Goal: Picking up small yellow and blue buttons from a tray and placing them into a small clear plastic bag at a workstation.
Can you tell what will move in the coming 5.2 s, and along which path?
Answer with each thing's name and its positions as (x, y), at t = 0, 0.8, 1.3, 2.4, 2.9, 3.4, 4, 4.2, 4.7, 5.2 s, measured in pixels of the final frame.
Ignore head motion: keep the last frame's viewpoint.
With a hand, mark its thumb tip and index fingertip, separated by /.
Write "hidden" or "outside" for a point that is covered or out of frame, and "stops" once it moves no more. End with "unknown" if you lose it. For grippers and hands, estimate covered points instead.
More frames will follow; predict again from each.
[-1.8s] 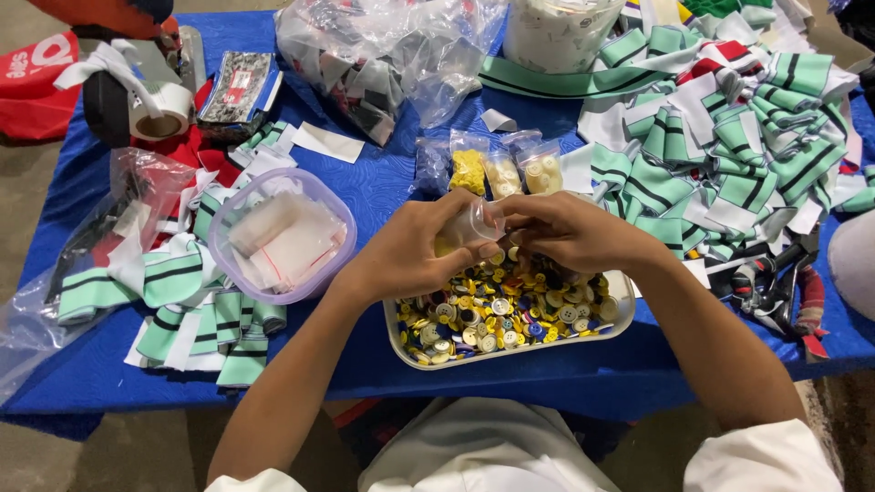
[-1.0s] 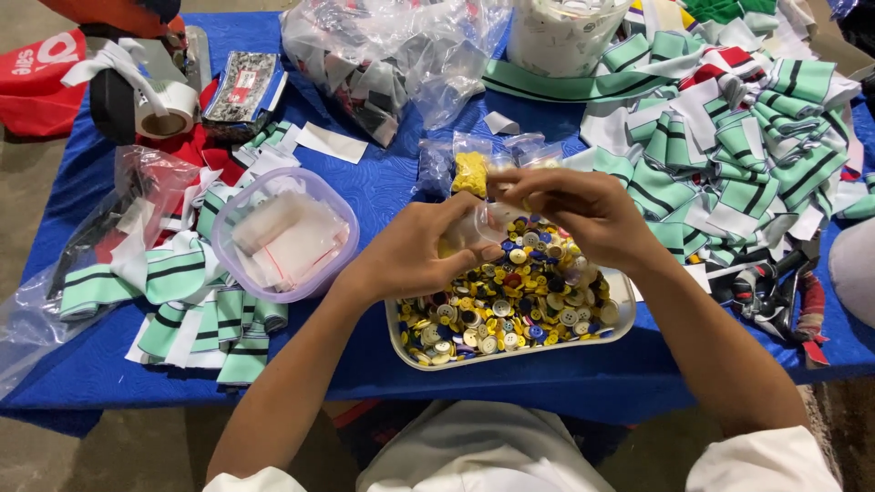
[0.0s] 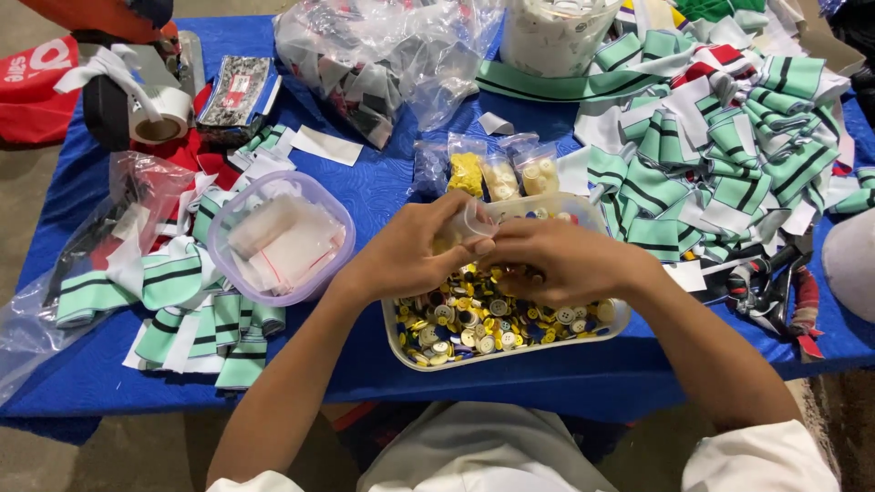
left hand: (492, 250)/(490, 225) (494, 247)/(488, 222) (493, 250)/(489, 224) (486, 253)/(485, 214) (484, 245)/(484, 187) (483, 245)/(485, 206) (483, 241)/(482, 203) (483, 242)/(486, 207) (479, 231)/(480, 210) (480, 230)/(487, 215)
right hand: (508, 276)/(486, 274) (519, 231)/(490, 221) (522, 231)/(492, 225) (526, 207)/(506, 197) (507, 259)/(496, 235) (508, 258)/(487, 245) (515, 238)/(490, 227) (512, 230)/(489, 225) (511, 235)/(489, 229) (519, 270)/(498, 267)

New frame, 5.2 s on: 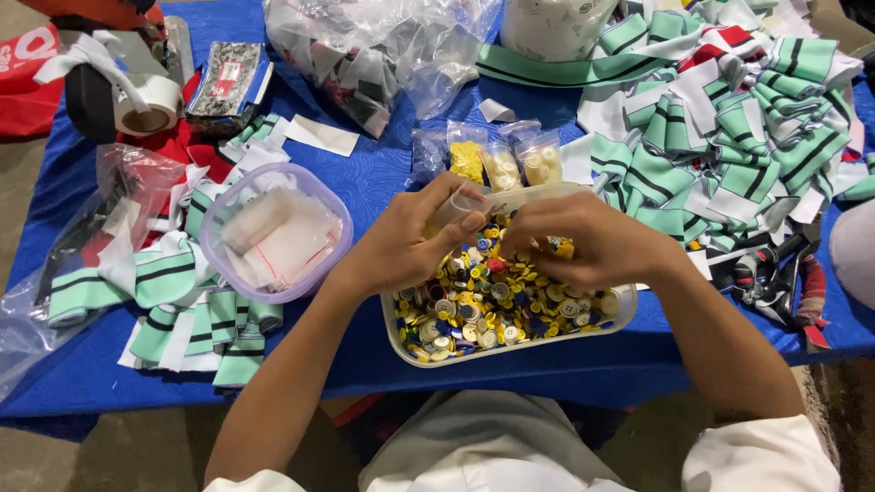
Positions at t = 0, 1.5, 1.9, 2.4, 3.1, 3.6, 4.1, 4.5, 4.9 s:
small clear zip bag with yellow buttons: (457, 209) (461, 211) (459, 212) (460, 211) (473, 222) (473, 223) (462, 214) stops
left hand: (481, 221)/(488, 206) (485, 226)/(488, 209) (486, 229)/(490, 210) (485, 228)/(488, 212) (496, 245)/(490, 222) (498, 244)/(482, 227) (493, 235)/(479, 193) stops
right hand: (521, 261)/(500, 259) (510, 246)/(491, 239) (509, 256)/(485, 248) (510, 240)/(487, 231) (530, 208)/(507, 186) (521, 215)/(488, 168) (503, 256)/(484, 246) (508, 254)/(500, 244) (514, 245)/(500, 237)

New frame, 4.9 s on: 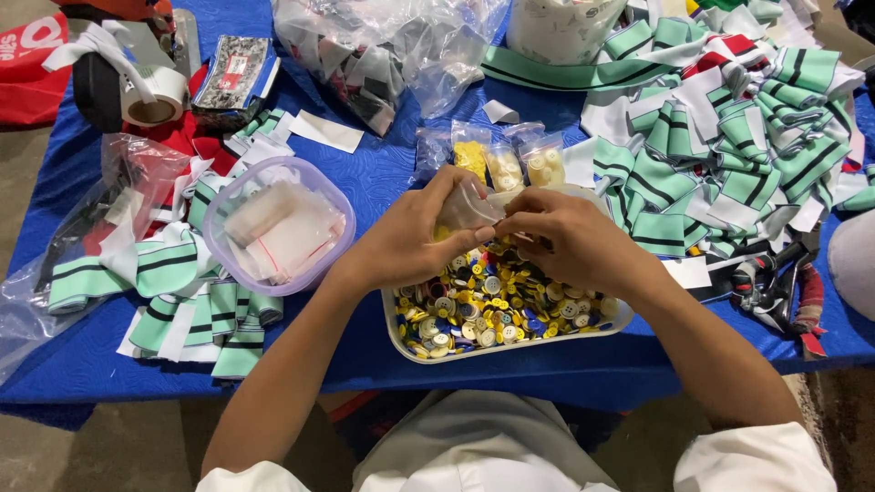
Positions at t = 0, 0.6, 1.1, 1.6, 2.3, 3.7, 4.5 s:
left hand: (494, 237)/(486, 195) (494, 237)/(487, 197) (494, 237)/(487, 198) (492, 244)/(494, 206) (491, 238)/(493, 205) (491, 231)/(489, 168) (493, 232)/(492, 169)
right hand: (516, 245)/(502, 236) (517, 284)/(506, 279) (519, 291)/(502, 282) (521, 234)/(511, 229) (524, 222)/(504, 211) (512, 236)/(492, 227) (515, 240)/(491, 221)

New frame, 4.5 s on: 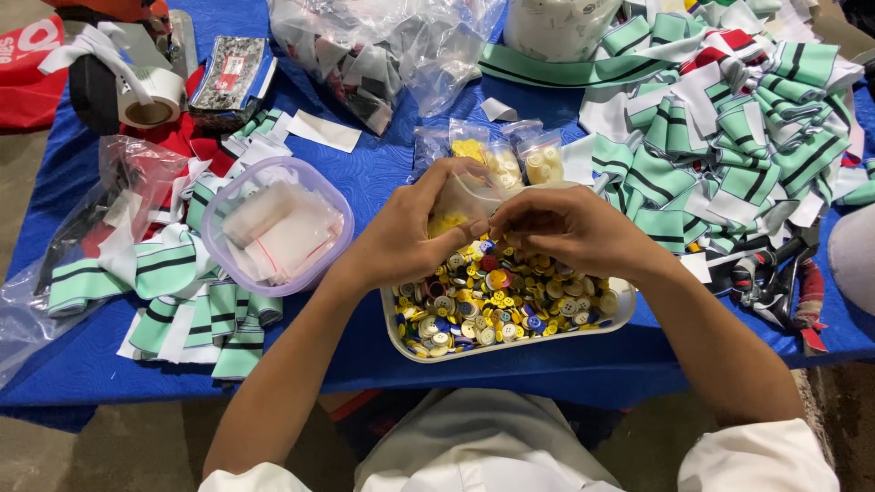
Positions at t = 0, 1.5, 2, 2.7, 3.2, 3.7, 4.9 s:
small clear zip bag with yellow buttons: (461, 205) (474, 225) (477, 220) (468, 208) stops
left hand: (490, 230)/(489, 167) (493, 249)/(495, 211) (489, 247)/(499, 216) (486, 239)/(489, 176) (490, 231)/(488, 170) (491, 233)/(487, 186) (491, 236)/(489, 191)
right hand: (513, 238)/(489, 220) (526, 222)/(517, 205) (526, 214)/(511, 205) (510, 250)/(490, 245) (513, 235)/(487, 222) (519, 230)/(502, 222) (512, 239)/(500, 230)

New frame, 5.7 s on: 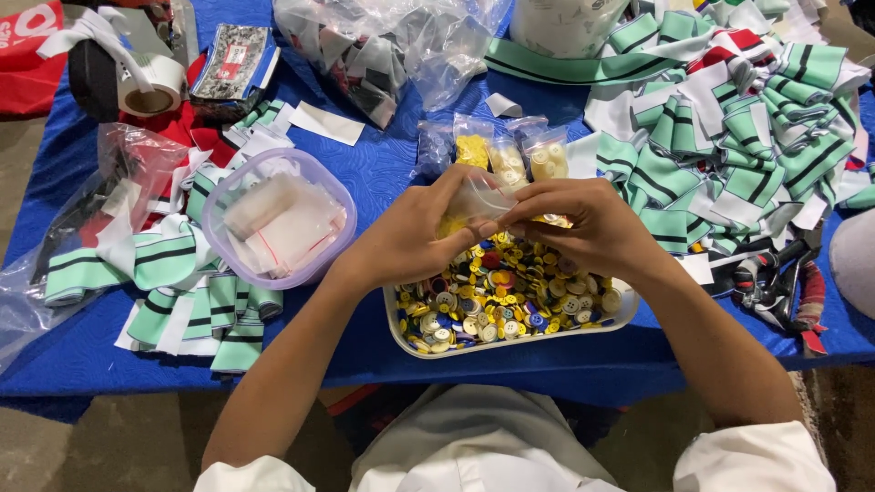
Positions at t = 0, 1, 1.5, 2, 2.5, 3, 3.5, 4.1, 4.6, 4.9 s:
small clear zip bag with yellow buttons: (473, 206) (478, 228) (475, 195) (480, 201) (474, 199) stops
left hand: (496, 231)/(496, 185) (492, 251)/(489, 230) (479, 233)/(490, 168) (484, 234)/(493, 173) (494, 224)/(499, 160) (494, 221)/(498, 162) (493, 226)/(497, 165) stops
right hand: (515, 227)/(500, 221) (525, 225)/(511, 216) (542, 217)/(529, 218) (526, 266)/(494, 257) (517, 247)/(498, 245) (517, 235)/(495, 231) (516, 242)/(501, 232) (517, 240)/(499, 238) (515, 255)/(496, 255) (515, 247)/(498, 241)

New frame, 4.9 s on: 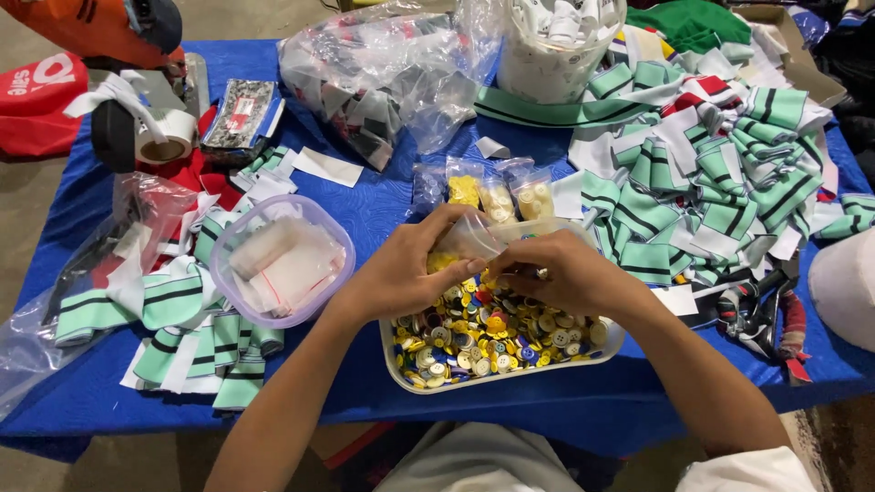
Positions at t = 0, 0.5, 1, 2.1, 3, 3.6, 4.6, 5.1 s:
left hand: (483, 266)/(486, 215) (483, 265)/(487, 217) (487, 278)/(493, 235) (484, 276)/(489, 217) (481, 276)/(491, 217) (484, 265)/(486, 239) (486, 270)/(489, 246) (487, 270)/(490, 248)
right hand: (506, 284)/(490, 279) (509, 276)/(491, 273) (523, 254)/(515, 239) (496, 308)/(484, 282) (508, 271)/(490, 262) (520, 255)/(490, 244) (516, 263)/(491, 255) (509, 266)/(490, 254)

